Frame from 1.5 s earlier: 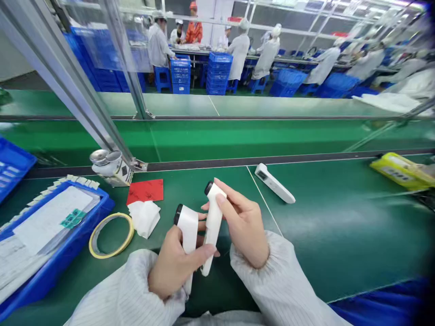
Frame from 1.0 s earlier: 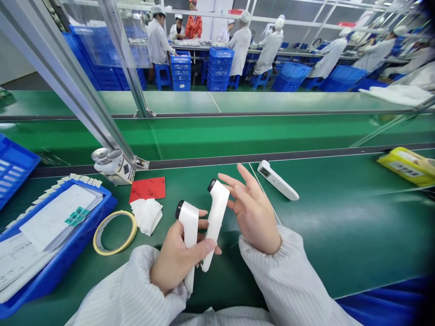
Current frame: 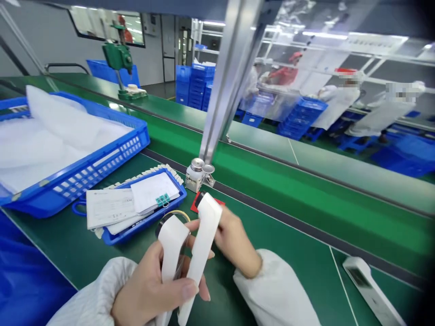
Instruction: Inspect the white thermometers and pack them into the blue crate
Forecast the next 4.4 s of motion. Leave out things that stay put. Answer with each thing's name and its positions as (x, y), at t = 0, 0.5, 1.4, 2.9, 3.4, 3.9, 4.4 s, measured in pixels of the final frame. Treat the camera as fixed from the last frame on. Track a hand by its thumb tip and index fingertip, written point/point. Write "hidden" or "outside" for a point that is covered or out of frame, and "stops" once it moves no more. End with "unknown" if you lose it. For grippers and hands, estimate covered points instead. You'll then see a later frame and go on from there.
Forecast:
white infrared thermometer: (171, 258) (157, 247) (189, 261) (202, 284) (205, 284) (211, 292) (225, 299)
white infrared thermometer: (201, 254) (180, 238) (211, 252) (236, 285) (236, 287) (241, 292) (260, 307)
white wiping cloth: (204, 192) (200, 159) (227, 245) (271, 227) (296, 258) (286, 251) (284, 243)
left hand: (202, 279)/(207, 242) (178, 257)/(180, 225) (211, 275)/(212, 243) (224, 320)/(220, 267) (227, 315)/(220, 271) outside/(229, 267) outside/(251, 308)
right hand: (208, 213)/(200, 212) (203, 167)/(196, 170) (239, 251)/(218, 229) (281, 237)/(267, 225) (307, 255)/(294, 248) (292, 260)/(282, 250) (288, 287)/(263, 251)

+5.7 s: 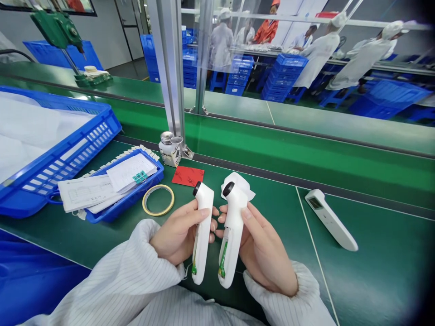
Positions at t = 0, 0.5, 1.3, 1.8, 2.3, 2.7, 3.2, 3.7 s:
white infrared thermometer: (202, 234) (209, 222) (216, 228) (219, 229) (220, 231) (213, 227) (210, 229) (207, 229)
white infrared thermometer: (232, 234) (236, 223) (252, 229) (253, 229) (258, 236) (245, 233) (244, 234) (249, 232)
left hand: (214, 209)/(220, 205) (213, 200)/(224, 203) (199, 189)/(232, 200) (203, 191)/(237, 199) (213, 207)/(225, 200) (217, 202)/(226, 217) (211, 201)/(229, 207) (207, 196)/(228, 207)
right hand: (241, 206)/(229, 198) (240, 200)/(230, 199) (253, 203)/(237, 204) (255, 203)/(237, 206) (265, 206)/(245, 215) (256, 213)/(240, 201) (255, 214)/(239, 212) (272, 202)/(240, 207)

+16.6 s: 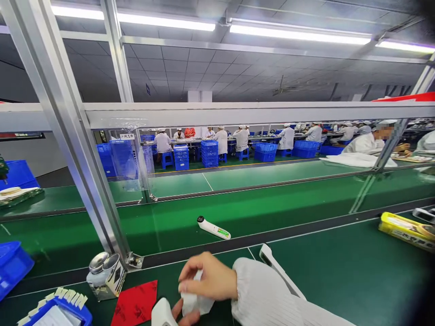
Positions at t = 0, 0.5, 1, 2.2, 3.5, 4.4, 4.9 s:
white infrared thermometer: hidden hidden (175, 324) outside outside stops
white infrared thermometer: (214, 229) (199, 228) (212, 279) (209, 320) outside stops
white wiping cloth: (196, 297) (191, 286) stops
right hand: (180, 286)/(183, 278) (201, 230)/(203, 224) (214, 258)/(206, 276) outside/(201, 315) (215, 300)/outside (218, 298)/(196, 323) (219, 296)/(198, 322)

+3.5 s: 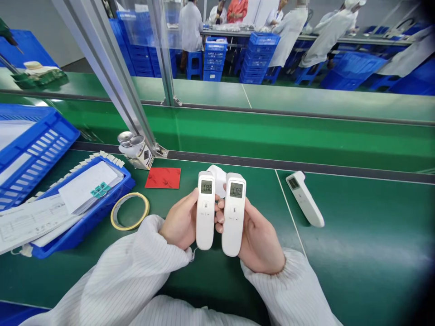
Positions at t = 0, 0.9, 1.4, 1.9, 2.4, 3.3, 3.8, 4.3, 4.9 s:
white infrared thermometer: (205, 210) (205, 209) (205, 209) (206, 208) (204, 208) (200, 207) (196, 203) (201, 211) (203, 213)
white infrared thermometer: (233, 215) (232, 215) (233, 215) (235, 214) (230, 214) (230, 216) (239, 226) (234, 219) (226, 220)
left hand: (201, 186)/(222, 200) (200, 187)/(218, 199) (195, 184)/(223, 197) (198, 184)/(225, 199) (196, 183)/(221, 198) (197, 183)/(212, 201) (188, 182)/(201, 187) (200, 187)/(211, 191) (201, 186)/(215, 205)
right hand: (242, 194)/(223, 205) (248, 194)/(223, 203) (250, 193)/(225, 203) (249, 193)/(224, 202) (246, 191)/(222, 199) (241, 198)/(218, 204) (249, 208)/(227, 216) (239, 204)/(225, 197) (234, 204)/(217, 204)

